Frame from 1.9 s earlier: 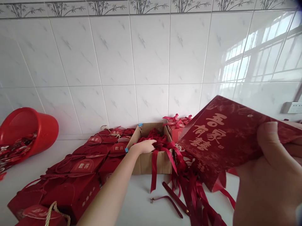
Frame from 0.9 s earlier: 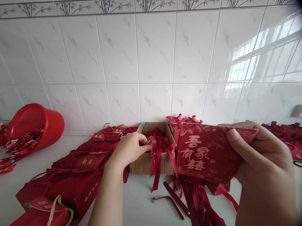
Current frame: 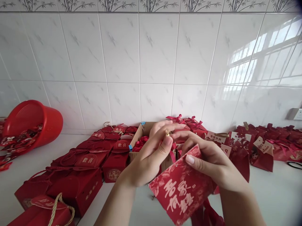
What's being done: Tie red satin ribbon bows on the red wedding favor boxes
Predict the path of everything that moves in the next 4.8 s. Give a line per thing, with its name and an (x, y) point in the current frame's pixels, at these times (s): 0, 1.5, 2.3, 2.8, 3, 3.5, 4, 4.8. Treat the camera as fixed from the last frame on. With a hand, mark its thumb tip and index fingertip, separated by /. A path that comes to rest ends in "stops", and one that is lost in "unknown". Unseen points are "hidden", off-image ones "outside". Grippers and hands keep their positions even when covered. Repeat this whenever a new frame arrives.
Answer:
red floral favor box with gold characters: (183, 187) (188, 201) (186, 193) (187, 188) (182, 191) (191, 202) (187, 189) (189, 181)
gold-backed handle strap with brass stud: (168, 151) (184, 159) (176, 156) (178, 150) (178, 154) (184, 160) (178, 150) (177, 143)
left hand: (172, 136)/(186, 130) (177, 152)/(183, 156) (173, 149)/(180, 155) (173, 144)/(181, 149) (175, 146)/(181, 151) (178, 151)/(186, 158) (174, 145)/(182, 150) (168, 146)/(175, 137)
right hand: (186, 159)/(186, 162) (183, 174)/(191, 177) (177, 168)/(182, 172) (176, 160)/(177, 165) (180, 166)/(183, 170) (188, 173)/(192, 175) (178, 160)/(182, 165) (186, 151)/(186, 157)

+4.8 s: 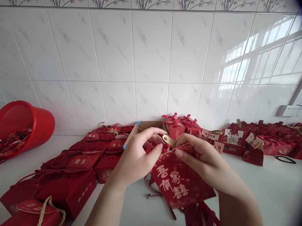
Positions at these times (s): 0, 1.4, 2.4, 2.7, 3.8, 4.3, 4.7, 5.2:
red floral favor box with gold characters: (179, 179) (173, 156) (159, 150) (160, 154) (181, 170) (177, 171) stops
gold-backed handle strap with brass stud: (169, 141) hidden (162, 139) (172, 136) (213, 169) (202, 172) (201, 168) (199, 164)
left hand: (161, 145)/(167, 136) (169, 150)/(176, 152) (152, 128)/(151, 134) (154, 130)/(152, 137) (169, 158)/(179, 165) (166, 156)/(174, 165) (170, 158)/(176, 166) (174, 158)/(174, 164)
right hand: (177, 150)/(177, 155) (183, 149)/(179, 152) (168, 150)/(168, 147) (182, 141)/(187, 147) (198, 153)/(193, 141) (184, 166)/(172, 152) (187, 161)/(170, 152) (188, 160)/(170, 152)

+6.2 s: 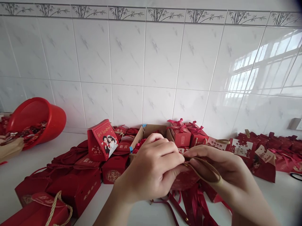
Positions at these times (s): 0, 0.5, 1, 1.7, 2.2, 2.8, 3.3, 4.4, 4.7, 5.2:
red floral favor box with gold characters: (185, 177) (183, 182) (184, 165) (185, 162) (185, 162) (184, 162) (182, 163) (179, 168) (177, 158) (188, 166)
gold-backed handle strap with brass stud: (209, 170) (210, 166) (212, 169) (212, 167) (210, 166) (212, 169) (211, 168) (207, 167) (214, 177) (232, 203)
left hand: (182, 161)/(183, 168) (182, 160)/(178, 157) (183, 163)/(187, 165) (179, 160)/(187, 167) (178, 159)/(187, 168) (178, 158)/(186, 166) (181, 160)/(184, 163) (178, 155)/(183, 145) (187, 160)/(186, 140) (194, 171)/(204, 168)
right hand: (192, 166)/(184, 161) (196, 160)/(186, 156) (194, 164)/(185, 157) (194, 162)/(187, 152) (193, 162)/(186, 154) (194, 163)/(186, 158) (195, 163)/(185, 155) (193, 160)/(183, 154) (199, 165)/(190, 161) (209, 181)/(205, 182)

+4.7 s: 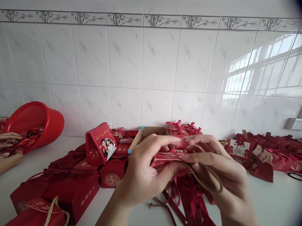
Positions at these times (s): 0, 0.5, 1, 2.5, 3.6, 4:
red floral favor box with gold characters: (174, 160) (183, 168) (181, 169) (181, 171) (177, 163) (169, 172)
gold-backed handle strap with brass stud: (209, 178) (224, 202) (225, 203) (223, 199) (211, 175) (192, 148)
left hand: (183, 162)/(182, 141) (189, 172)/(198, 169) (192, 177)/(198, 172) (188, 178)/(188, 183) (184, 165)/(185, 166) (181, 152)/(184, 140)
right hand: (195, 166)/(185, 162) (204, 182)/(199, 183) (204, 187)/(195, 184) (215, 191)/(203, 188) (194, 174)/(188, 165) (184, 151)/(181, 152)

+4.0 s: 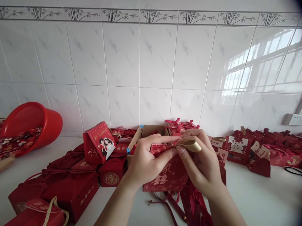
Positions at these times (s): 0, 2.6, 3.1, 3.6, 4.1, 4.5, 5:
red floral favor box with gold characters: (168, 169) (238, 185) stops
red favor box with bride and groom picture: (99, 143) (140, 140) (173, 164) (220, 177) (254, 194) (218, 192) (229, 194)
gold-backed handle strap with brass stud: (190, 146) hidden (249, 168) hidden hidden hidden hidden
red handle strap with rounded end: hidden hidden hidden hidden (149, 133) (148, 127) hidden
left hand: (178, 150)/(181, 138) (136, 127)/(121, 112) (169, 141)/(167, 130) (162, 155)/(167, 150) (153, 137)/(153, 138) (151, 133)/(158, 125) (148, 142)/(148, 136)
right hand: (182, 149)/(179, 150) (249, 130)/(258, 118) (187, 144)/(186, 144) (245, 131)/(243, 132) (277, 139)/(256, 144) (246, 144)/(244, 141) (258, 144)/(254, 142)

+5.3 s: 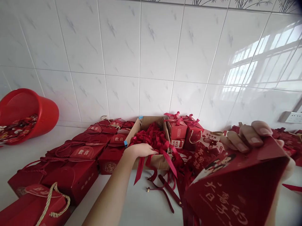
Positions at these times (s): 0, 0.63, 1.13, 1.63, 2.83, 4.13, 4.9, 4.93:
red favor box with bride and groom picture: (236, 185) (246, 192) (248, 189) (226, 172) (196, 160) (193, 165) (189, 169) (188, 168)
dark red handle strap with brass stud: (170, 190) (170, 190) (178, 199) (175, 165) hidden hidden hidden hidden
right hand: (275, 142)/(259, 141) (291, 142)/(275, 137) (288, 138)/(272, 139) (270, 136)/(269, 134) (193, 141)/(202, 137) (188, 141)/(196, 138) (186, 140)/(190, 139) (186, 140)/(190, 139)

